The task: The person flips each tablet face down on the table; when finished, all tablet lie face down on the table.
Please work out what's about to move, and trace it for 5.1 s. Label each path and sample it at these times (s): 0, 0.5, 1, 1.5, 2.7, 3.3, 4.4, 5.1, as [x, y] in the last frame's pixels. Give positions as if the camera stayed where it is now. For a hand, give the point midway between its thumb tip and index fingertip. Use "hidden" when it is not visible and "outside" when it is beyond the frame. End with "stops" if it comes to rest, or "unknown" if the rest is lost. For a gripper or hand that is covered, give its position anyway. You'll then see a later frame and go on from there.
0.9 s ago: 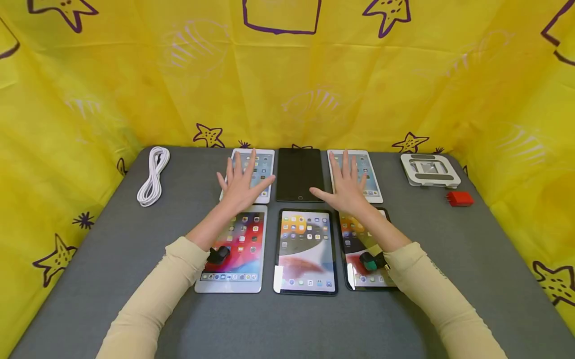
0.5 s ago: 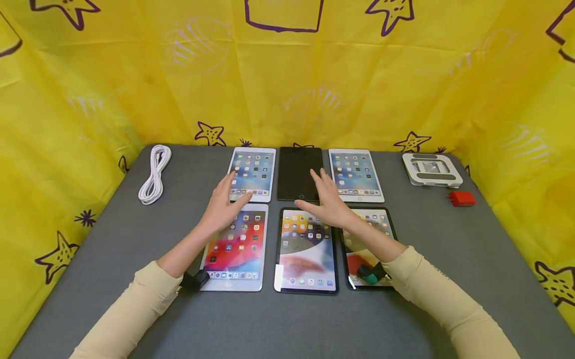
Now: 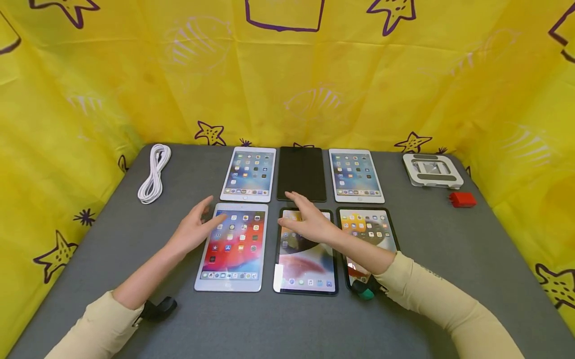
large white tablet with gold back: [233, 246] [233, 246] [234, 246] [233, 246] [231, 238] [236, 237] [240, 239] [243, 238]
left hand: [213, 207] [206, 223] [204, 223] [207, 225] [215, 205] [228, 204] [234, 205] [243, 246]
right hand: [279, 208] [264, 230] [264, 233] [264, 235] [250, 237] [247, 235] [233, 184] [237, 184]

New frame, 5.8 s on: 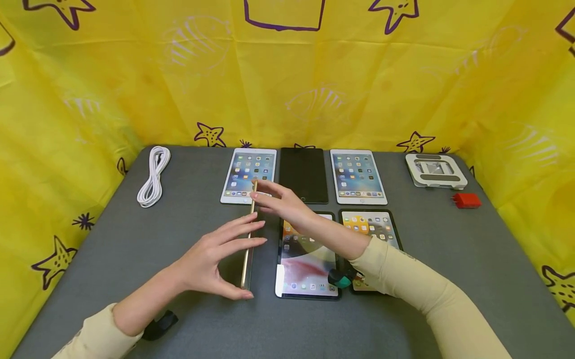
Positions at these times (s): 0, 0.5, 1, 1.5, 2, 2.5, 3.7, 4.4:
large white tablet with gold back: [249, 240] [259, 240] [254, 242] [240, 248] stops
left hand: [253, 272] [265, 276] [269, 283] [262, 287] [258, 281] [257, 280] [261, 284] [276, 238]
right hand: [249, 189] [259, 190] [267, 200] [265, 210] [265, 215] [264, 215] [264, 214] [314, 202]

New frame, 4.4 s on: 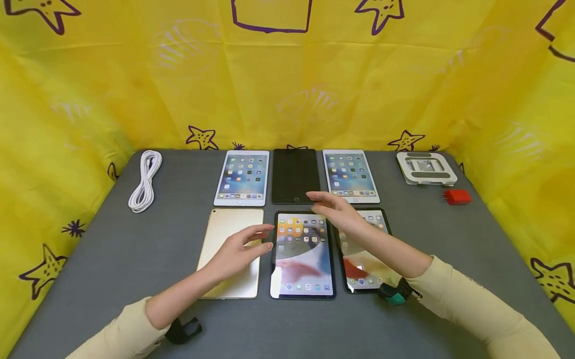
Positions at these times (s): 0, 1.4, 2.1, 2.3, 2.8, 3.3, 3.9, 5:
black-bezel tablet with silver back: [302, 253] [301, 253] [297, 250] [294, 249] [287, 247] [283, 245] [285, 245] [294, 245]
left hand: [269, 238] [265, 238] [264, 232] [263, 230] [264, 225] [272, 219] [277, 220] [303, 269]
right hand: [307, 202] [330, 235] [322, 235] [317, 235] [303, 236] [289, 239] [283, 198] [284, 194]

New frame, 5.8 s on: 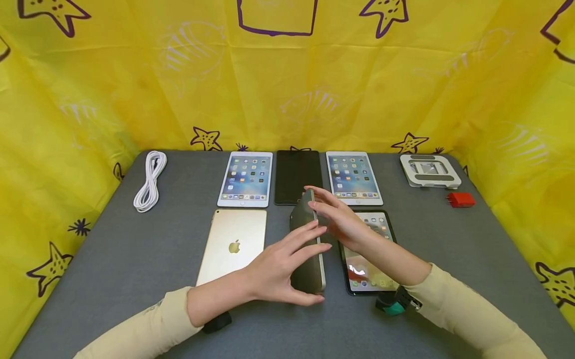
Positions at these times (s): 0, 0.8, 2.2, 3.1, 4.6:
black-bezel tablet with silver back: [307, 245] [298, 253] stops
left hand: [322, 277] [319, 287] [307, 280] [335, 246] [336, 245]
right hand: [306, 195] [318, 217] [323, 222] [371, 217] [395, 235]

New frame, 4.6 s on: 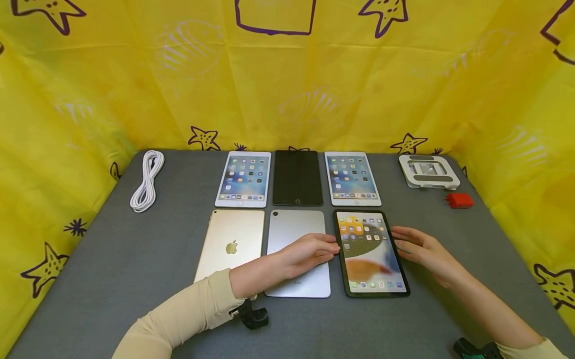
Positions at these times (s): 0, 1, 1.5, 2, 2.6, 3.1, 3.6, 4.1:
black-bezel tablet with silver back: [369, 252] [351, 246] [346, 243] [349, 242] [352, 241] [354, 243] [355, 243] [360, 243]
left hand: [334, 246] [331, 227] [337, 218] [342, 215] [346, 216] [362, 255] [368, 274] [375, 276]
right hand: [394, 236] [364, 236] [352, 235] [346, 222] [340, 186] [344, 187] [347, 187] [358, 190]

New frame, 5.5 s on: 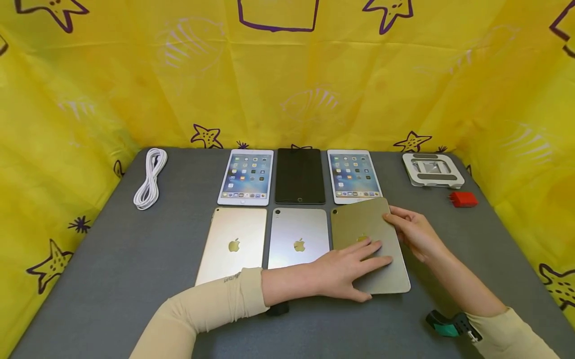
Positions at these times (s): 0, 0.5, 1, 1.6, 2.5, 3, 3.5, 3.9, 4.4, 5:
left hand: [379, 281] [355, 278] [357, 279] [359, 281] [355, 274] [319, 230] [244, 182] [213, 181] stops
right hand: [382, 212] [382, 219] [385, 221] [385, 222] [381, 220] [343, 202] [298, 189] [273, 189] [262, 190] [261, 192]

